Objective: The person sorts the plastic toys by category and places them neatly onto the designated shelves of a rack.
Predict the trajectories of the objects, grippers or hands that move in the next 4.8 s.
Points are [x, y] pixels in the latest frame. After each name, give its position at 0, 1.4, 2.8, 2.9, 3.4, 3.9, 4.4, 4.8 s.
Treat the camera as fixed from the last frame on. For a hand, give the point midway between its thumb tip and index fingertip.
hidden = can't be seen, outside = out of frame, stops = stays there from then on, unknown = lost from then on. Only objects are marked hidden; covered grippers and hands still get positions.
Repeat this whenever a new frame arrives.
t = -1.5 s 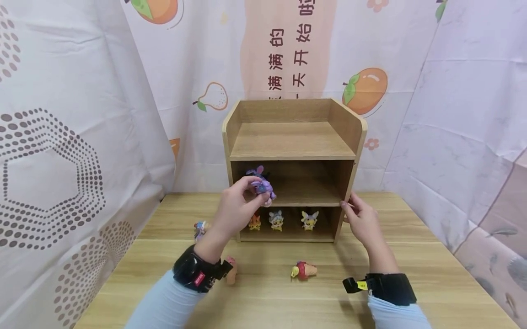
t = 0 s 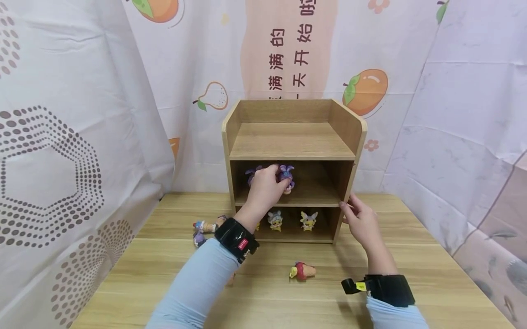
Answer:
left hand: [291, 179] [291, 180] [284, 192] [281, 195] [256, 202] [229, 199] [210, 202] [203, 209]

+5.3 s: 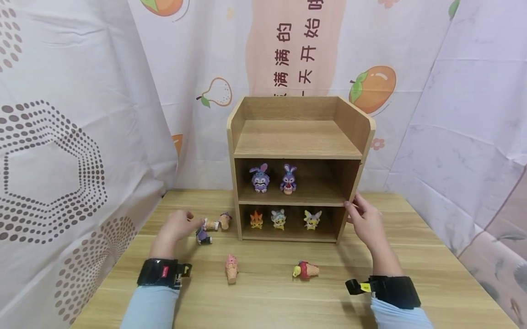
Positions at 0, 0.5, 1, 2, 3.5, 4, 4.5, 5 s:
small purple Kuromi figurine: [203, 237] [203, 237] [203, 239] [202, 238] [199, 201] [201, 197] [207, 199] [224, 205]
left hand: [200, 221] [203, 235] [205, 239] [205, 238] [204, 200] [207, 199] [213, 202] [229, 204]

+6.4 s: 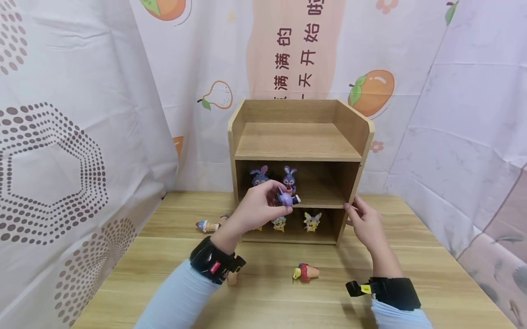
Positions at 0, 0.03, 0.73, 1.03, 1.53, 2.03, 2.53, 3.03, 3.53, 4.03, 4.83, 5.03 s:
small purple Kuromi figurine: [286, 198] [288, 197] [311, 191] [314, 190] [318, 190] [320, 192] [319, 192] [321, 192] [325, 188] stops
left hand: [293, 202] [295, 201] [320, 191] [324, 189] [327, 191] [328, 192] [323, 191] [326, 192] [330, 190] [331, 185] [310, 201] [297, 200]

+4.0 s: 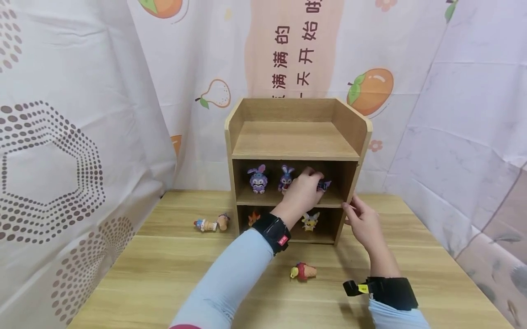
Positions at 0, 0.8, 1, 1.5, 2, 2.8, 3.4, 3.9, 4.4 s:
left hand: [329, 184] [308, 201] [294, 200] [245, 190] [211, 183] [202, 208] [203, 222] [205, 226] [206, 228]

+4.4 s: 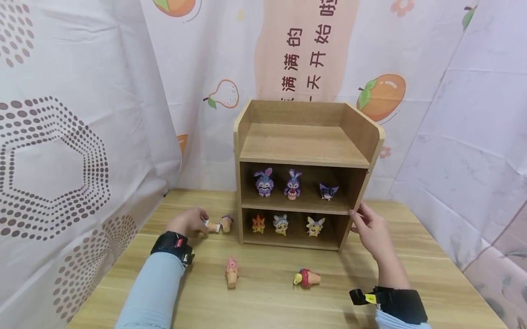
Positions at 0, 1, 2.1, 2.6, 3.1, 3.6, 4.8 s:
red-hatted Smurf figurine: [211, 225] [210, 223] [202, 202] [199, 190] [205, 187] [211, 187] [245, 194]
left hand: [210, 229] [211, 227] [208, 202] [202, 186] [209, 183] [216, 183] [251, 190]

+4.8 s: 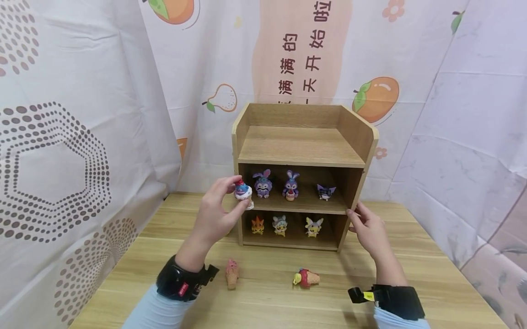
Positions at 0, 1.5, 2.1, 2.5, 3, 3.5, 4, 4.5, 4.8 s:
red-hatted Smurf figurine: [243, 192] [262, 150] [266, 137] [267, 134] [265, 132] stops
left hand: [249, 190] [269, 146] [272, 131] [273, 129] [269, 126] [269, 126] [268, 129] stops

